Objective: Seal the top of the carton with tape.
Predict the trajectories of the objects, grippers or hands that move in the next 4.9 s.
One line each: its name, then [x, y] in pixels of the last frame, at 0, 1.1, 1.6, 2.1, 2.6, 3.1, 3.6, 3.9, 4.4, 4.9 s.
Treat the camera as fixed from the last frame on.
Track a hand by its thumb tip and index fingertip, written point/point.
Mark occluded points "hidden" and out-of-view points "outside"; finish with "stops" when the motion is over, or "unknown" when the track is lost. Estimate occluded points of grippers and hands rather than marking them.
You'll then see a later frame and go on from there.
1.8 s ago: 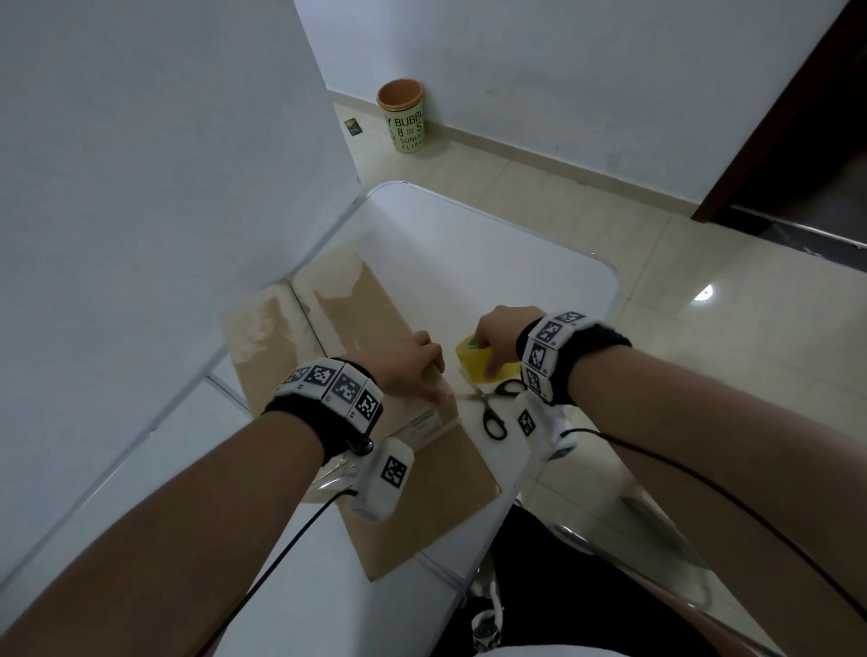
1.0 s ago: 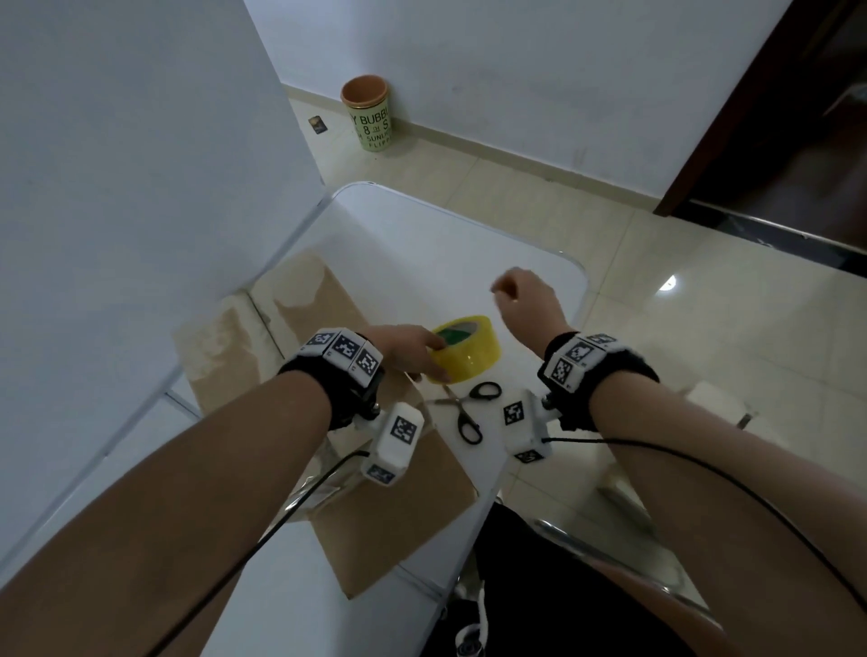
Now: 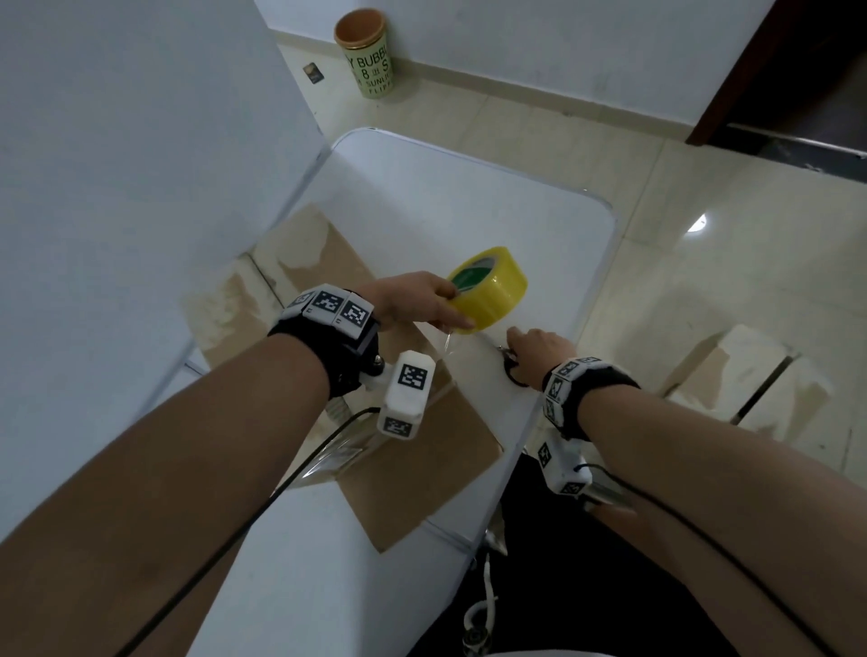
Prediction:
yellow tape roll: [486, 287] [486, 282] [482, 259] [447, 238] [443, 249] [484, 247] [532, 258] stops
black-handled scissors: [507, 356] [485, 363] [491, 367] [478, 310] [468, 312] stops
left hand: [473, 325]/[467, 317] [474, 320]/[468, 311] [478, 292]/[475, 287] [436, 276]/[437, 269] [427, 277]/[426, 260] [463, 255]/[470, 247] [405, 235]/[417, 229] [330, 321]/[340, 318] [325, 467]/[299, 469] [334, 462]/[308, 444]
right hand: [514, 357]/[518, 345] [474, 381]/[476, 375] [481, 388]/[488, 384] [474, 325]/[502, 331] [445, 223]/[443, 223] [479, 265]/[487, 256] [517, 260]/[515, 262] [424, 296]/[407, 291] [350, 439]/[351, 435] [351, 440]/[356, 428]

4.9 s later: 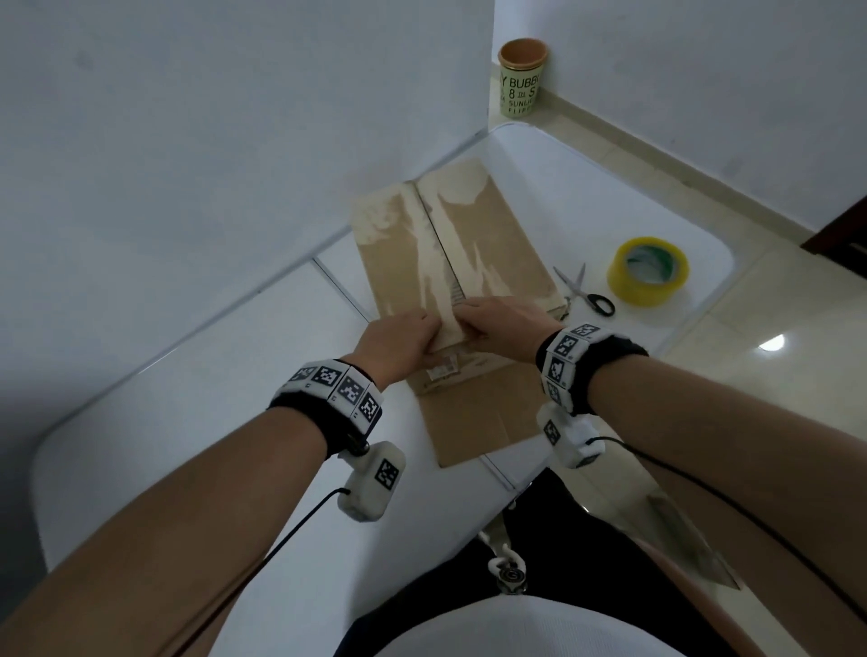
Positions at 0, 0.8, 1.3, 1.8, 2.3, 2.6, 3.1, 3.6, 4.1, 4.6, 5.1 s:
brown cardboard carton: [454, 278] [454, 278] [454, 278] [454, 278] [454, 278] [454, 278] [454, 278] [454, 278] [454, 278] [414, 319] [421, 324]
left hand: [445, 356]/[428, 334] [406, 358]/[393, 381] [412, 371]/[391, 382] [396, 352]/[383, 340] [478, 342]/[461, 328] [475, 343]/[461, 330] [477, 341]/[462, 327] [478, 341]/[465, 326] [481, 342]/[466, 326] [472, 333]/[416, 285] [476, 363]/[438, 297]
right hand: [465, 343]/[476, 333] [490, 338]/[504, 323] [490, 339]/[504, 323] [487, 336]/[503, 322] [524, 315]/[529, 310] [601, 305]/[603, 297] [576, 311]/[569, 317] [565, 287]/[563, 296] [551, 288]/[542, 302] [511, 291]/[507, 320] [504, 277]/[511, 247]

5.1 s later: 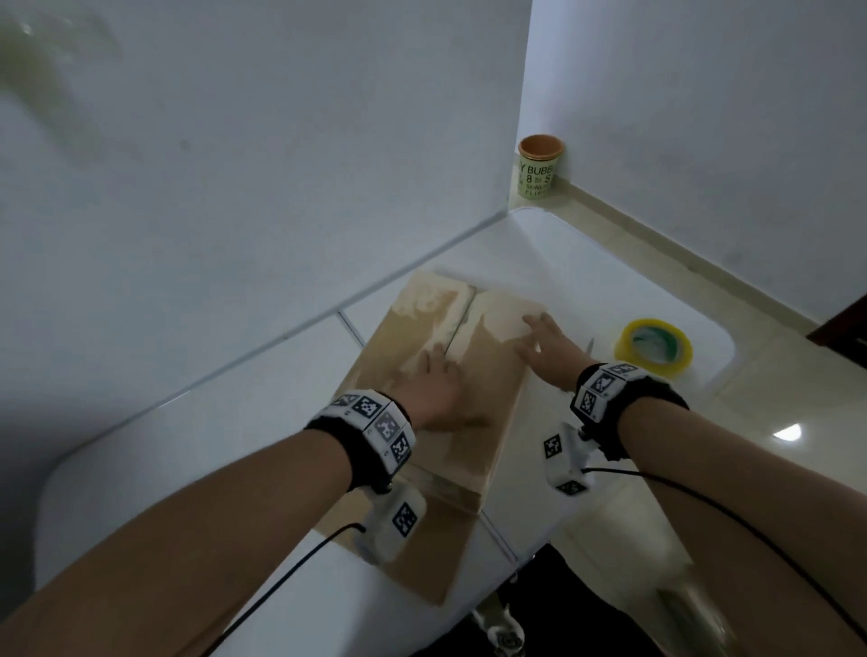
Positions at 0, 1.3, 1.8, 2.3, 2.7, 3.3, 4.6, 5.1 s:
yellow tape roll: [653, 350] [653, 350] [653, 350] [653, 350] [656, 347] [627, 328] [430, 336] [421, 344]
brown cardboard carton: [436, 382] [399, 370] [437, 368] [450, 348] [445, 364] stops
left hand: [487, 424]/[455, 358] [485, 449]/[469, 384] [445, 471]/[467, 413] [465, 420]/[485, 374] [508, 299]/[518, 290] [543, 278]/[555, 275] [382, 327]/[388, 332] [403, 336]/[401, 303]
right hand: [518, 345]/[525, 318] [522, 356]/[533, 332] [513, 374]/[533, 340] [568, 363]/[561, 368] [655, 382]/[647, 356] [624, 322]/[636, 337] [413, 291]/[445, 314] [420, 319]/[409, 329]

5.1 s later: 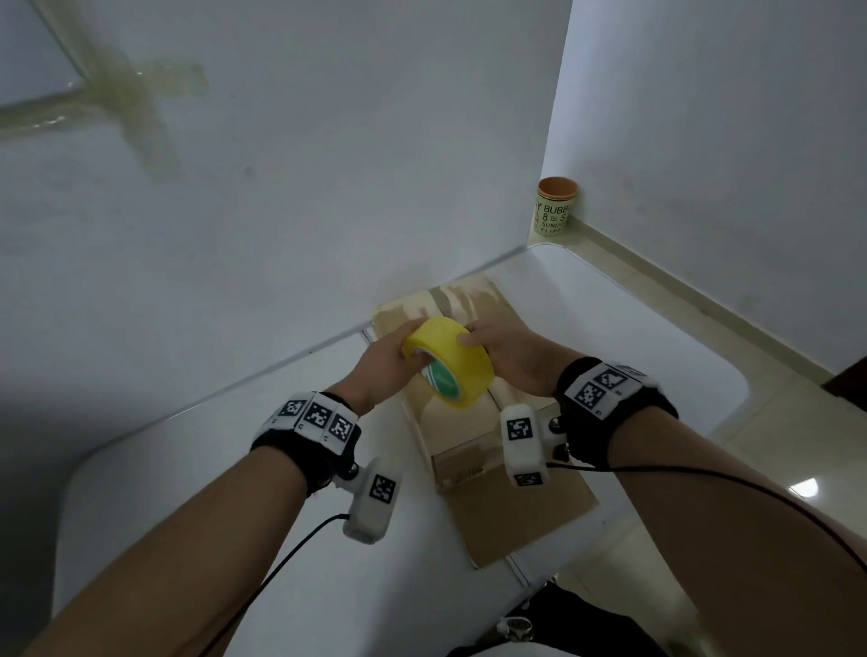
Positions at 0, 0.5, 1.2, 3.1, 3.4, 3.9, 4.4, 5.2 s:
yellow tape roll: [448, 362] [435, 355] [442, 360] [437, 358] [435, 366] [455, 364] [462, 366] [453, 379]
left hand: [433, 352]/[432, 322] [411, 336]/[416, 296] [410, 346]/[420, 302] [401, 345]/[415, 300] [392, 341]/[417, 301] [435, 342]/[431, 347] [421, 357]/[429, 349] [430, 348]/[426, 351]
right hand: [453, 336]/[441, 345] [447, 338]/[426, 350] [454, 341]/[464, 341] [458, 349]/[466, 344] [433, 363]/[421, 363] [434, 363]/[450, 367] [443, 363]/[469, 354] [441, 370]/[458, 376]

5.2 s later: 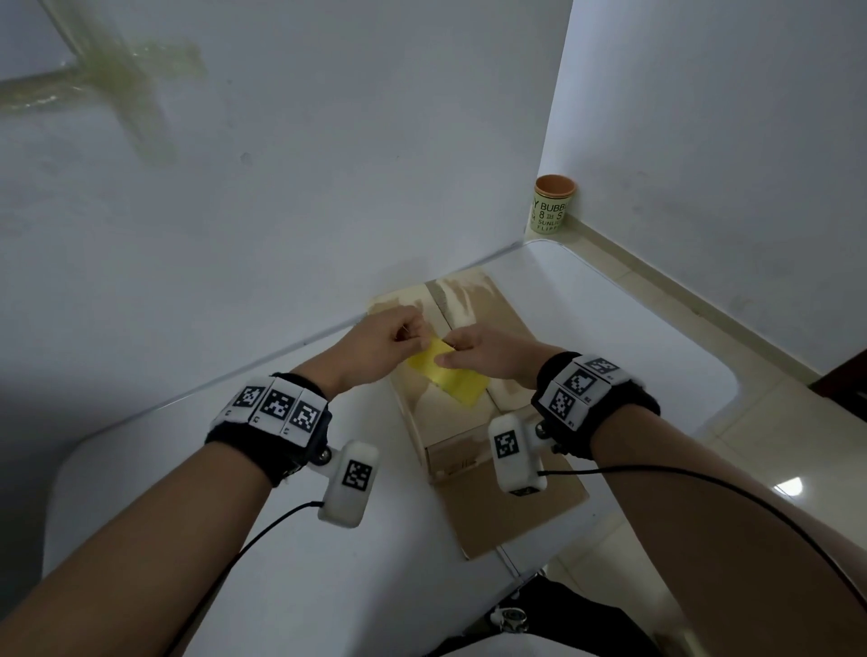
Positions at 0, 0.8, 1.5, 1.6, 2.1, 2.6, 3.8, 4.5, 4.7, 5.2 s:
yellow tape roll: [448, 370] [470, 381] [468, 362] [473, 357] [491, 373] [495, 390] [571, 376] [593, 382] stops
left hand: [426, 339]/[421, 342] [437, 352]/[441, 354] [408, 335]/[410, 344] [410, 332]/[412, 341] [425, 326]/[413, 334] [391, 357]/[378, 358] [404, 452]/[385, 450] [420, 454]/[409, 437] [419, 453]/[413, 443] [406, 453]/[405, 444]
right hand: [436, 361]/[453, 367] [448, 362]/[473, 376] [448, 352]/[476, 353] [449, 351]/[476, 347] [458, 349]/[498, 360] [467, 376]/[486, 386] [530, 404]/[540, 396] [534, 403]/[542, 412] [526, 403]/[538, 411] [513, 398]/[521, 393]

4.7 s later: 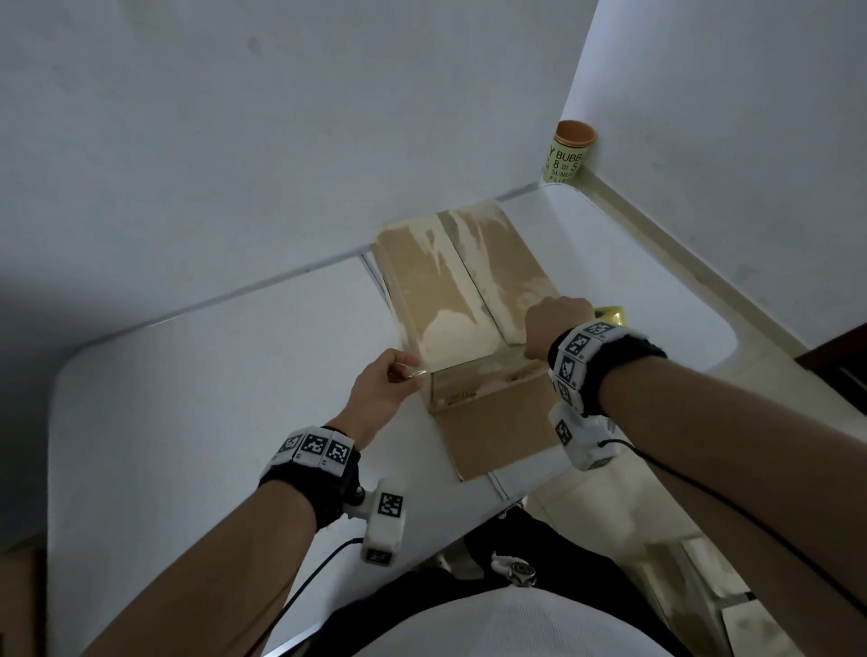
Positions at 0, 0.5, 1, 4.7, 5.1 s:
yellow tape roll: [606, 317] [601, 318] [602, 314] hidden [568, 342]
left hand: [423, 378]/[417, 368] [409, 377]/[409, 368] [472, 357]/[464, 357] [448, 355]/[414, 358] [500, 362]/[502, 319]
right hand: [534, 337]/[546, 344] [520, 331]/[528, 329] [518, 332]/[527, 326] unknown

